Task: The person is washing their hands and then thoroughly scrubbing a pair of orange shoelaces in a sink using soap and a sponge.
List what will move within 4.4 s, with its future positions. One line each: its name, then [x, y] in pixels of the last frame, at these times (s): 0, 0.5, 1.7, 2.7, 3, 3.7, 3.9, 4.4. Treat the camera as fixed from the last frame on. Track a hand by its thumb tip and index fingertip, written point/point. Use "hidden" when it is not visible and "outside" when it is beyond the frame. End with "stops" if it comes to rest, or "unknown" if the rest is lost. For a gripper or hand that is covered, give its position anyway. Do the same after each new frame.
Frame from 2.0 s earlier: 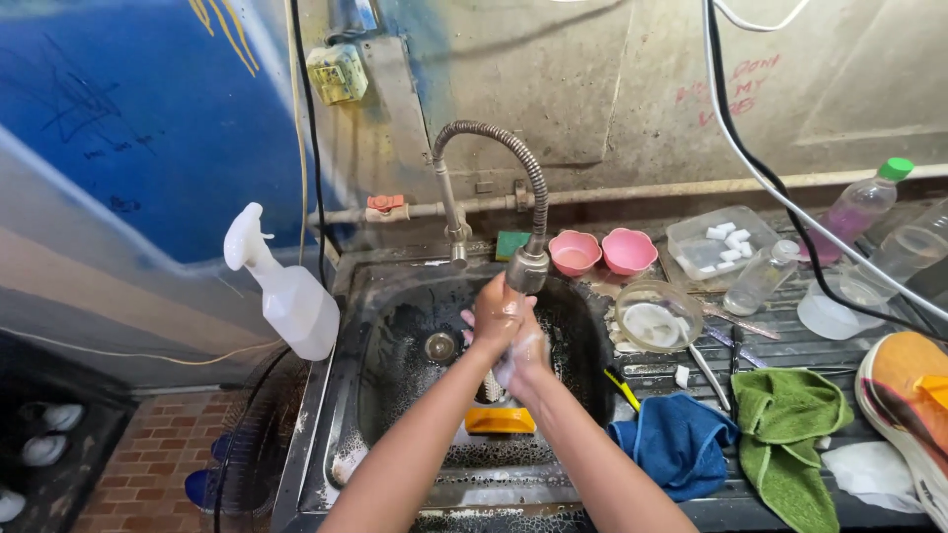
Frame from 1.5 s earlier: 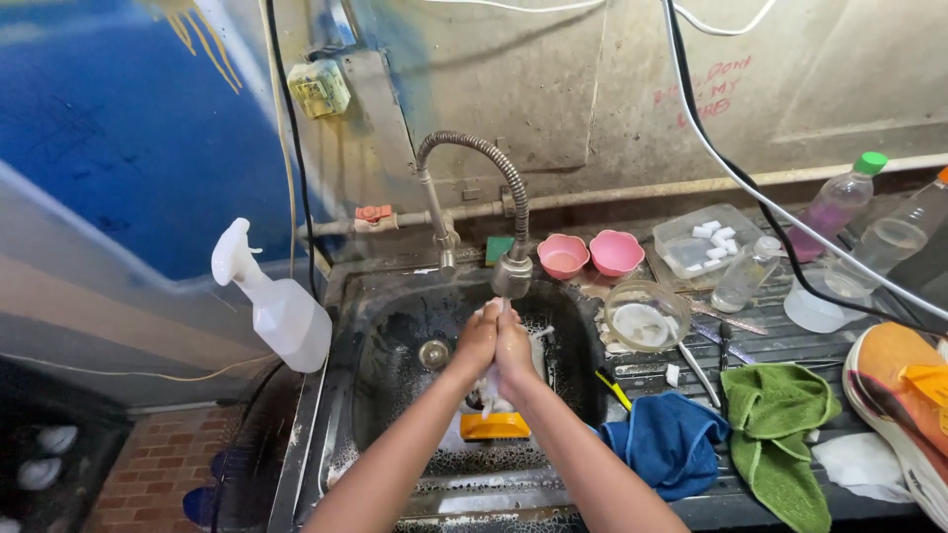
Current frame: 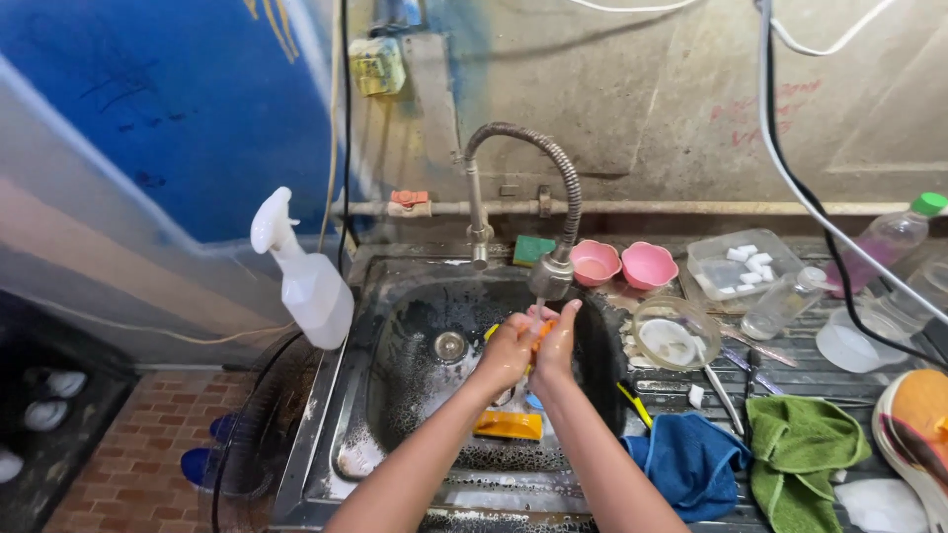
orange shoelaces: [542, 330] [520, 331] [544, 334] [511, 323] [516, 323] [511, 321] [513, 323] [537, 333]
left hand: [551, 334]/[545, 331] [503, 302]/[518, 301] [540, 326]/[545, 329] [524, 317]/[519, 312] [506, 308]/[521, 301] [498, 297]/[503, 320] [493, 296]/[511, 307] [524, 317]/[542, 332]
right hand: [575, 299]/[531, 304] [524, 307]/[526, 317] [558, 294]/[533, 302] [543, 291]/[508, 315] [526, 291]/[515, 314] [530, 293]/[513, 326] [522, 297]/[522, 318] [546, 295]/[525, 309]

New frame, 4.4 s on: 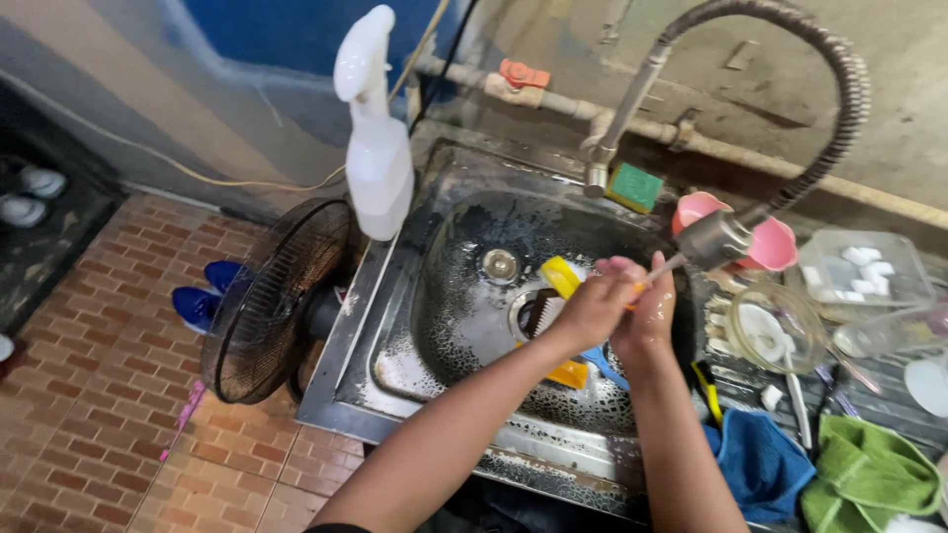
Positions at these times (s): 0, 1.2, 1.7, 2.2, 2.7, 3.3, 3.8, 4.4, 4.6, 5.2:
orange shoelaces: [635, 295] [620, 295] [568, 279] [587, 280] [653, 277] [609, 264] [571, 252] [658, 273] [644, 266] [592, 240]
left hand: [634, 275]/[643, 296] [579, 207]/[576, 166] [555, 231]/[577, 258] [585, 227]/[603, 259] [548, 219]/[584, 245] [597, 230]/[621, 239] [572, 220]/[574, 255] [554, 214]/[586, 245] [547, 216]/[600, 244] [596, 233]/[591, 239]
right hand: [657, 253]/[624, 261] [677, 257]/[620, 283] [656, 256]/[617, 232] [635, 247]/[592, 252] [685, 252]/[645, 278] [608, 249]/[608, 208] [619, 239]/[611, 211] [674, 245]/[653, 280] [660, 249]/[644, 283] [603, 245]/[613, 229]

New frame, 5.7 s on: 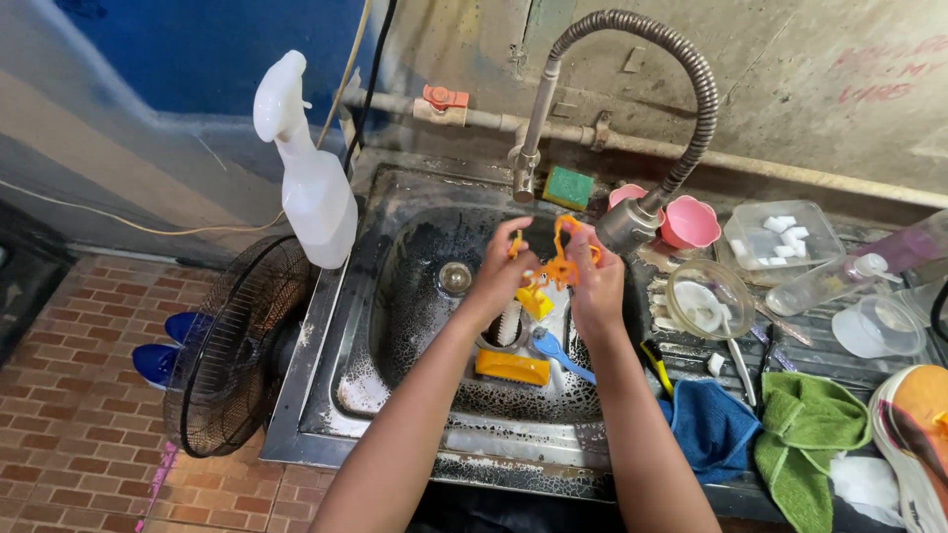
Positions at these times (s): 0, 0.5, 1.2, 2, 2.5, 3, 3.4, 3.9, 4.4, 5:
orange shoelaces: [560, 259] [547, 255] [527, 298] [651, 340] [598, 342] [558, 244] [558, 246] [629, 248] [595, 287] [609, 271]
left hand: [535, 255]/[529, 226] [507, 224]/[518, 240] [508, 254]/[515, 265] [517, 357]/[511, 338] [640, 298]/[631, 291] [529, 271]/[521, 307] [670, 101]/[669, 165] [719, 115]/[731, 163] [778, 110]/[792, 122] [706, 146]/[733, 121]
right hand: [582, 227]/[567, 226] [583, 238]/[578, 221] [575, 268]/[566, 261] [690, 188]/[664, 192] [645, 265]/[661, 233] [723, 229]/[701, 251] [632, 291]/[606, 311] [598, 301]/[574, 319] [575, 309]/[549, 280] [696, 168]/[644, 161]

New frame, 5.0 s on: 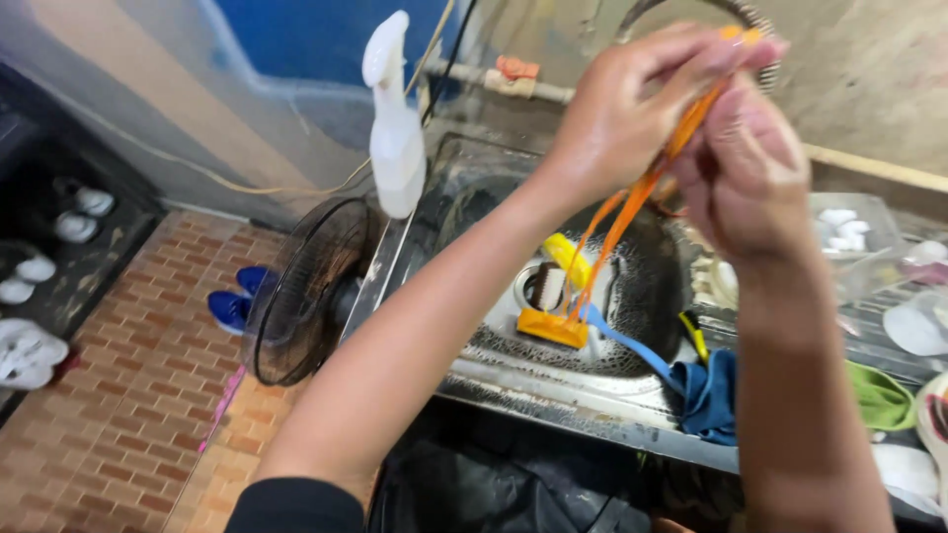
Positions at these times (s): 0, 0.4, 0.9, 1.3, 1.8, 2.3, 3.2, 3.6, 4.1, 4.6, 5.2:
orange shoelaces: [652, 175] [660, 125] [613, 140] [619, 126] [623, 127] [630, 82] [695, 111] [665, 102] [653, 152] [630, 148] [612, 147]
left hand: [737, 52]/[764, 43] [681, 12]/[714, 17] outside outside outside outside outside outside outside outside outside
right hand: [730, 82]/[689, 85] [660, 158]/[629, 189] [598, 239]/[579, 266] [593, 250]/[577, 279] [580, 260]/[561, 283] [727, 44]/outside [736, 79]/[704, 118] [706, 78]/[675, 87] outside/[697, 20] [637, 174]/[606, 207] [577, 270]/[564, 297]

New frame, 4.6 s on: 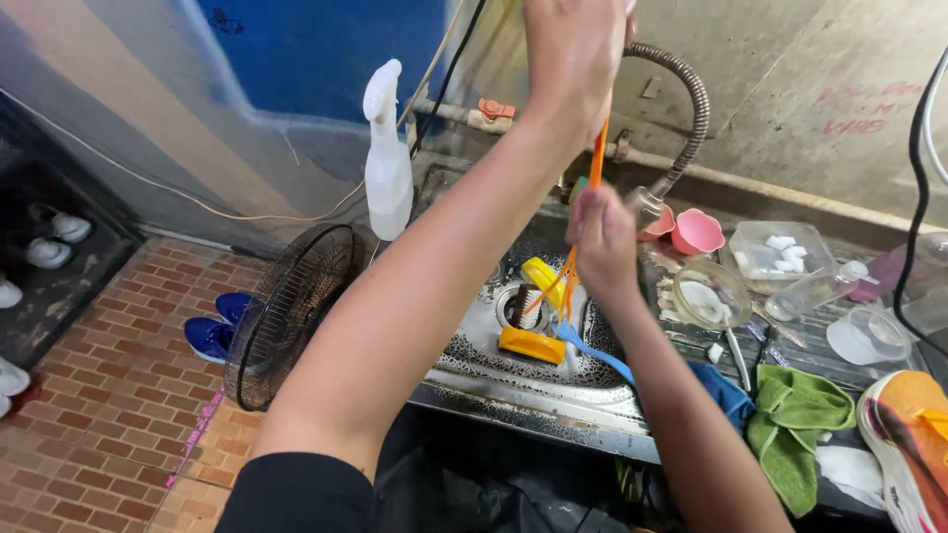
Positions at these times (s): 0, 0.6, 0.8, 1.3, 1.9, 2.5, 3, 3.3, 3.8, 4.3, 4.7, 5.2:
orange shoelaces: [595, 170] [581, 171] [579, 179] [579, 188] [586, 169] [599, 162] [601, 190] [622, 173] [616, 154] [572, 162] [523, 261] [524, 203]
left hand: [632, 15]/[614, 25] outside outside outside outside [674, 37]/[695, 22] [664, 52]/[685, 42] [674, 53]/[653, 92] [625, 3]/[644, 32] outside [563, 62]/[595, 50] [562, 67]/[583, 65]
right hand: [602, 193]/[578, 222] [554, 283]/[543, 309] [550, 286]/[539, 312] [549, 284]/[538, 307] [547, 288]/[526, 294] [606, 186]/[616, 154] [666, 122]/[644, 97] [693, 85]/[668, 99] [622, 178]/[592, 214] [566, 286]/[552, 308] [556, 276]/[545, 298] [556, 285]/[542, 288]

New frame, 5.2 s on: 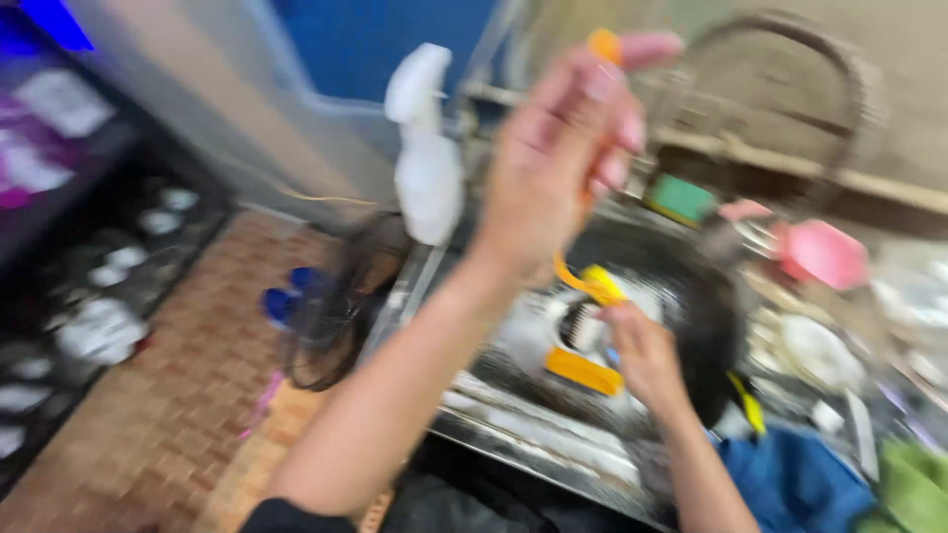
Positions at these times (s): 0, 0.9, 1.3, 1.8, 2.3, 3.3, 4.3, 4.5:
orange shoelaces: [575, 237] [652, 172] [558, 200] [648, 265] [735, 251] [635, 292] [582, 281] [616, 288]
left hand: [617, 88]/[651, 84] outside [471, 21]/[514, 13] [519, 262]/[520, 272] [716, 216]/[692, 295] [670, 196]/[683, 239] [528, 180]/[550, 184] [564, 240]/[576, 253]
right hand: [616, 322]/[600, 321] [657, 223]/[619, 262] [692, 329]/[659, 344] [711, 185]/[735, 214] [745, 272]/[739, 279] [673, 297]/[653, 254] [603, 345]/[577, 370] [666, 335]/[654, 339]

